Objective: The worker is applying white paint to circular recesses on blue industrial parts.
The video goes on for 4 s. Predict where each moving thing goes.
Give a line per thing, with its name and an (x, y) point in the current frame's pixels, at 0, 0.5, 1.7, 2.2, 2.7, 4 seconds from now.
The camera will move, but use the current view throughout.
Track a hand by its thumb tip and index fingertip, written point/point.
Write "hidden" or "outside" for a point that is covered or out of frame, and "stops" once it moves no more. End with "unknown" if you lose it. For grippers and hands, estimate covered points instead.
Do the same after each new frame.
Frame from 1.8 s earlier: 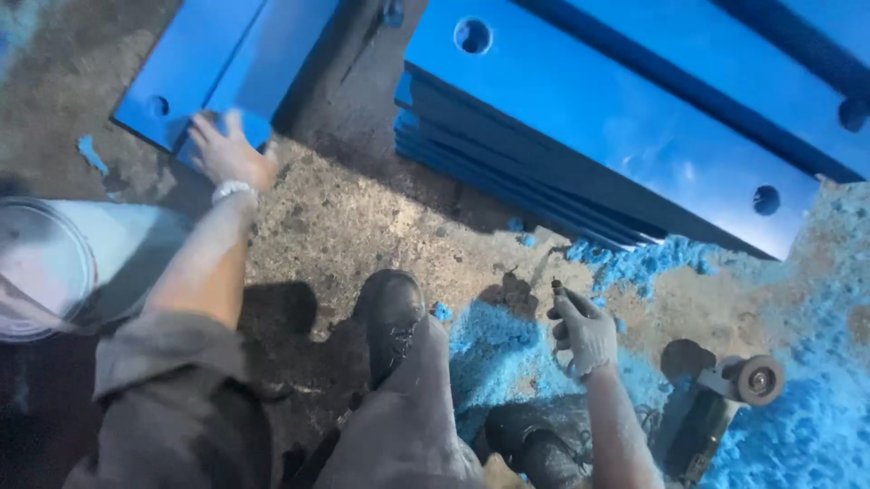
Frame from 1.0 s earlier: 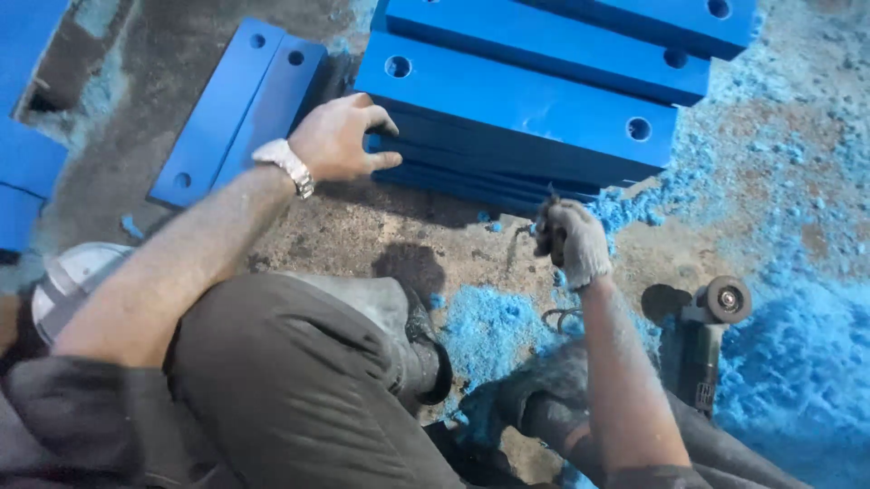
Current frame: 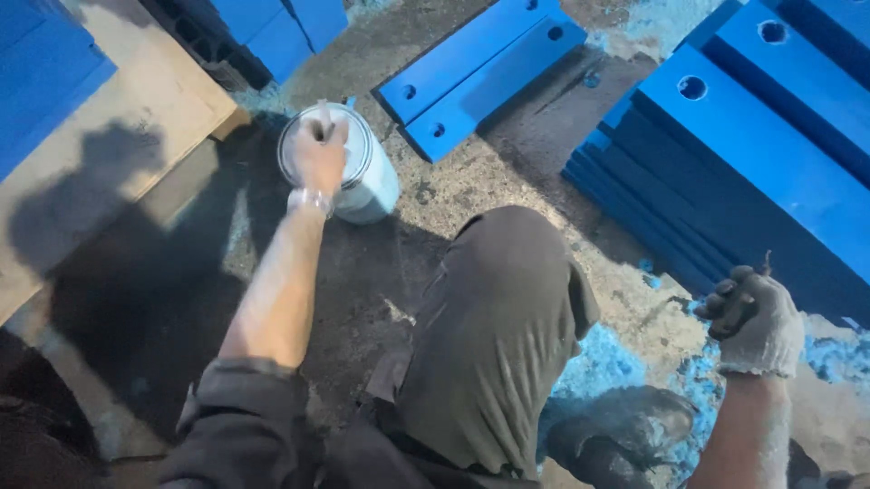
small hand deburring tool: (756, 283) (784, 313) (860, 338) outside outside (833, 408)
white paint can: (340, 163) (478, 184) (694, 321) (703, 337) stops
blue plate with two holes: (795, 183) (795, 183) (795, 183) (745, 184) (748, 179) (698, 276)
left hand: (344, 118)/(328, 128) (469, 139)/(456, 158) (644, 363)/(635, 324) (682, 229)/(760, 156) (669, 222)/(765, 159) (676, 356)/(785, 315)
right hand: (760, 283)/(745, 270) (805, 297)/(788, 286) (868, 341)/(851, 345) (858, 314)/(842, 332) outside/(848, 334) (835, 420)/(844, 436)

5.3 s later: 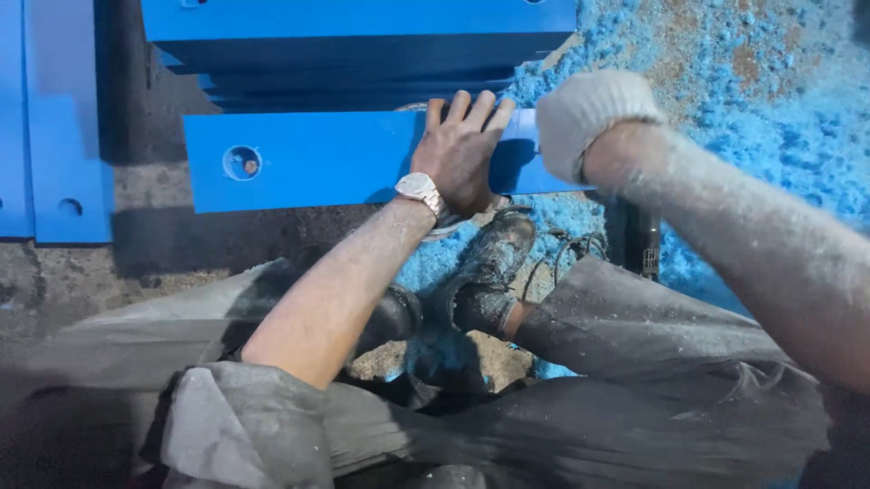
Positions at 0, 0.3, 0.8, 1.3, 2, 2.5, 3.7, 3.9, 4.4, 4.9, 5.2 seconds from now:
small hand deburring tool: hidden (556, 135) (630, 94) (669, 75) (569, 123) (563, 128) (572, 140) (571, 139) (579, 161) (562, 146) (552, 137)
blue plate with two holes: (387, 160) (393, 160) (387, 157) (415, 112) (391, 165) (364, 129) (394, 161) (397, 160) (394, 160) (389, 161) (388, 161)
left hand: (494, 203)/(504, 99) (492, 208)/(508, 102) (489, 213)/(501, 93) (469, 51)/outside (342, 107)/(275, 172) (427, 161)/(343, 181) (470, 208)/(475, 105) (456, 206)/(483, 115) (461, 203)/(489, 110) (460, 187)/(490, 102) (470, 216)/(488, 110)
right hand: (571, 142)/(580, 141) (566, 132)/(597, 126) (644, 101)/(649, 94) (681, 90)/(686, 79) (577, 126)/(568, 145) (550, 140)/(549, 146) (581, 150)/(598, 144) (580, 147)/(597, 135) (589, 174)/(616, 179) (558, 156)/(570, 157) (560, 139)/(589, 135)

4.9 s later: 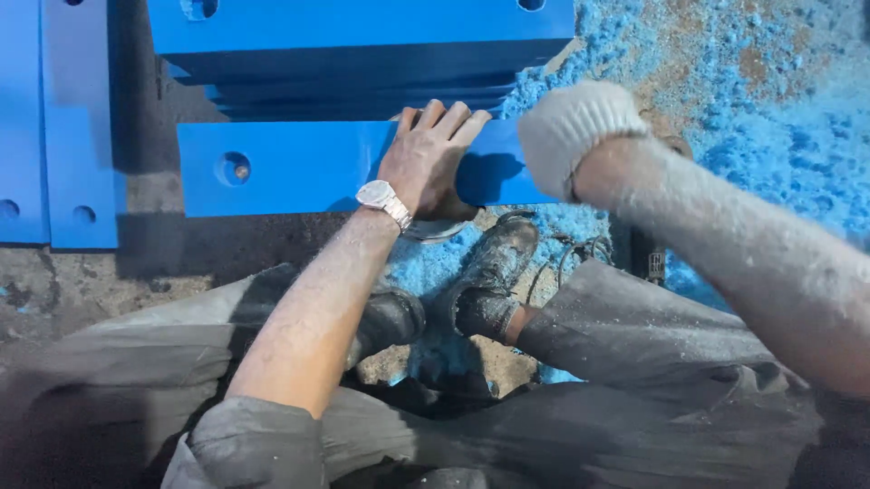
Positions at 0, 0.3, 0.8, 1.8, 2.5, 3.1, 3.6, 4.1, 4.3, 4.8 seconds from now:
small hand deburring tool: (558, 146) (548, 137) (581, 131) (536, 175) (496, 192) (482, 201) (480, 190) (470, 201) stops
blue plate with two holes: (386, 167) (383, 168) (379, 167) (58, 236) outside stops
blue plate with two holes: hidden hidden hidden outside outside outside (371, 21) stops
left hand: (459, 189)/(485, 105) (469, 217)/(483, 113) (465, 212)/(477, 101) (139, 259)/(62, 160) (259, 78)/(238, 33) outside (425, 86)/(423, 34) outside outside unknown
right hand: (553, 156)/(566, 157) (556, 139)/(585, 134) (604, 144)/(607, 127) (551, 183)/(553, 177) (499, 208)/(500, 193) (495, 215)/(491, 199) (492, 206)/(486, 191) (483, 221)/(478, 201) stops

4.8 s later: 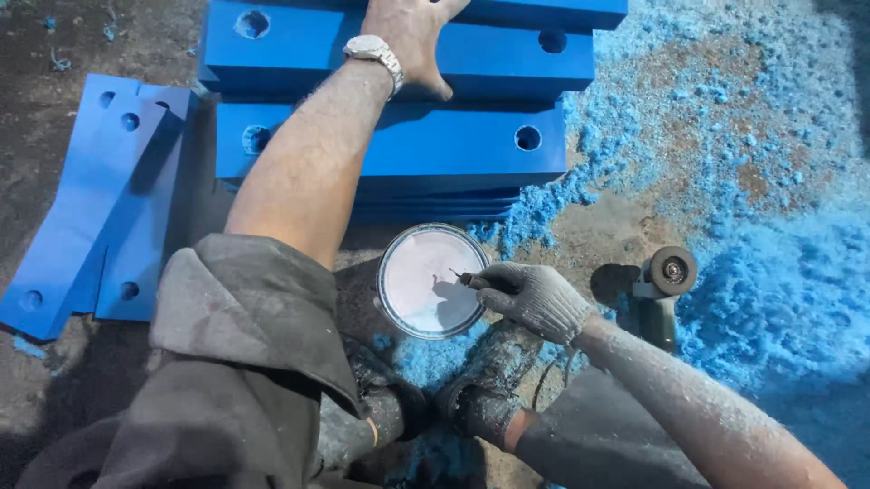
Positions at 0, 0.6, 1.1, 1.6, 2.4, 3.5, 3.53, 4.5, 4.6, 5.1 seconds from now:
small hand deburring tool: (472, 280) (478, 267) (484, 267) (488, 257) (507, 253) (560, 233) (559, 233) hidden hidden (554, 226)
blue plate with two holes: (399, 83) (401, 130) (401, 130) (409, 127) (402, 154) (403, 254) stops
right hand: (481, 296)/(478, 281) (486, 281)/(487, 264) (491, 280)/(492, 263) (494, 276)/(496, 262) (519, 263)/(517, 245) (564, 238)/(584, 234) (564, 236)/(583, 233) (559, 255)/(577, 263) (556, 242)/(570, 247) (559, 225)/(592, 218)

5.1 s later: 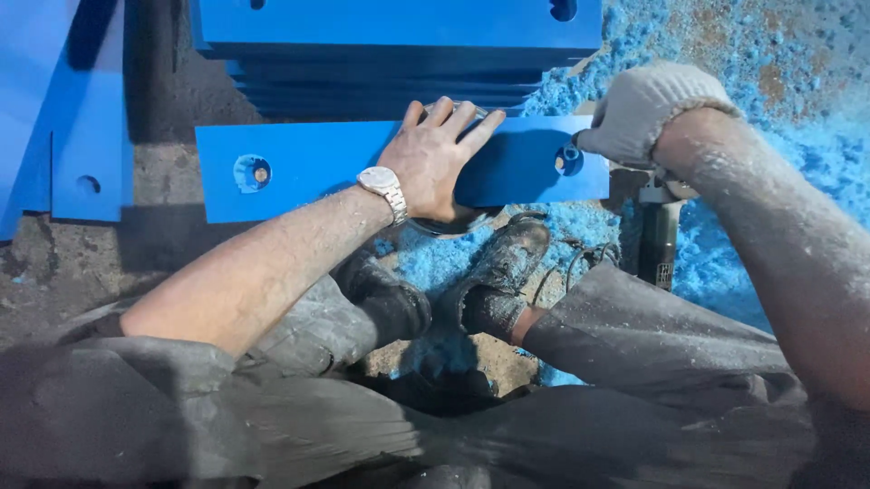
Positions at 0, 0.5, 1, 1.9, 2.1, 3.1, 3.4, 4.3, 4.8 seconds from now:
small hand deburring tool: (578, 140) (612, 151) (591, 138) (593, 144) (593, 150) (648, 97) (747, 22) (594, 151) (599, 162)
blue plate with two holes: (406, 166) (413, 166) (412, 166) (418, 170) (418, 169) (437, 170) (443, 126) (414, 145) (412, 164)
left hand: (460, 217)/(500, 110) (456, 213)/(504, 112) (468, 216)/(504, 110) (458, 212)/(508, 115) (471, 217)/(509, 114) (509, 203)/(494, 84) (504, 108)/outside (423, 247)/(486, 160) (488, 209)/(495, 104)
right hand: (585, 139)/(621, 133) (607, 158)/(634, 151) (599, 131)/(636, 132) (598, 146)/(621, 144) (602, 158)/(623, 147) (666, 121)/(679, 99) (757, 45)/(747, 36) (612, 166)/(613, 147) (605, 171)/(602, 153)

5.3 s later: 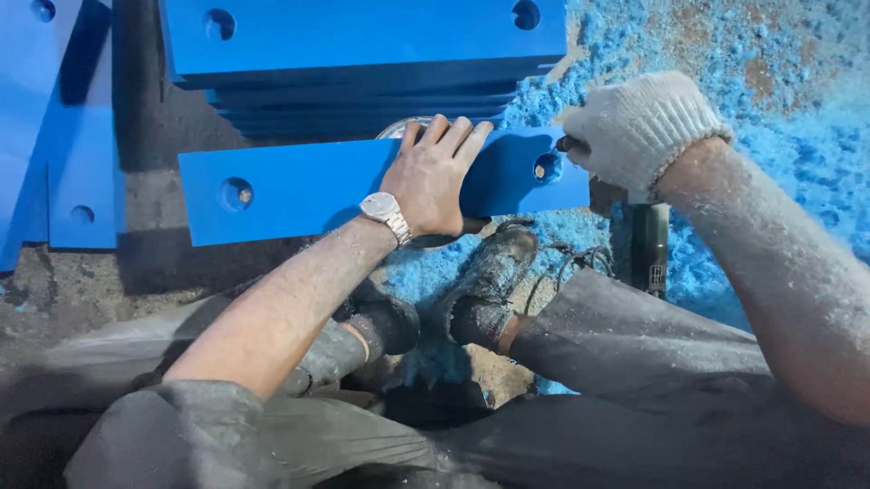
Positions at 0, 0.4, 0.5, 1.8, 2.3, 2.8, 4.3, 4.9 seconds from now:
small hand deburring tool: (567, 144) (578, 163) (575, 173) (537, 145) (563, 140) (576, 175) hidden (558, 141)
right hand: (567, 147)/(586, 133) (583, 164)/(605, 169) (583, 177)/(610, 191) (564, 127)/(577, 128) (567, 144)/(588, 123) (572, 185)/(613, 190) (562, 162)/(569, 155) (561, 150)/(591, 119)

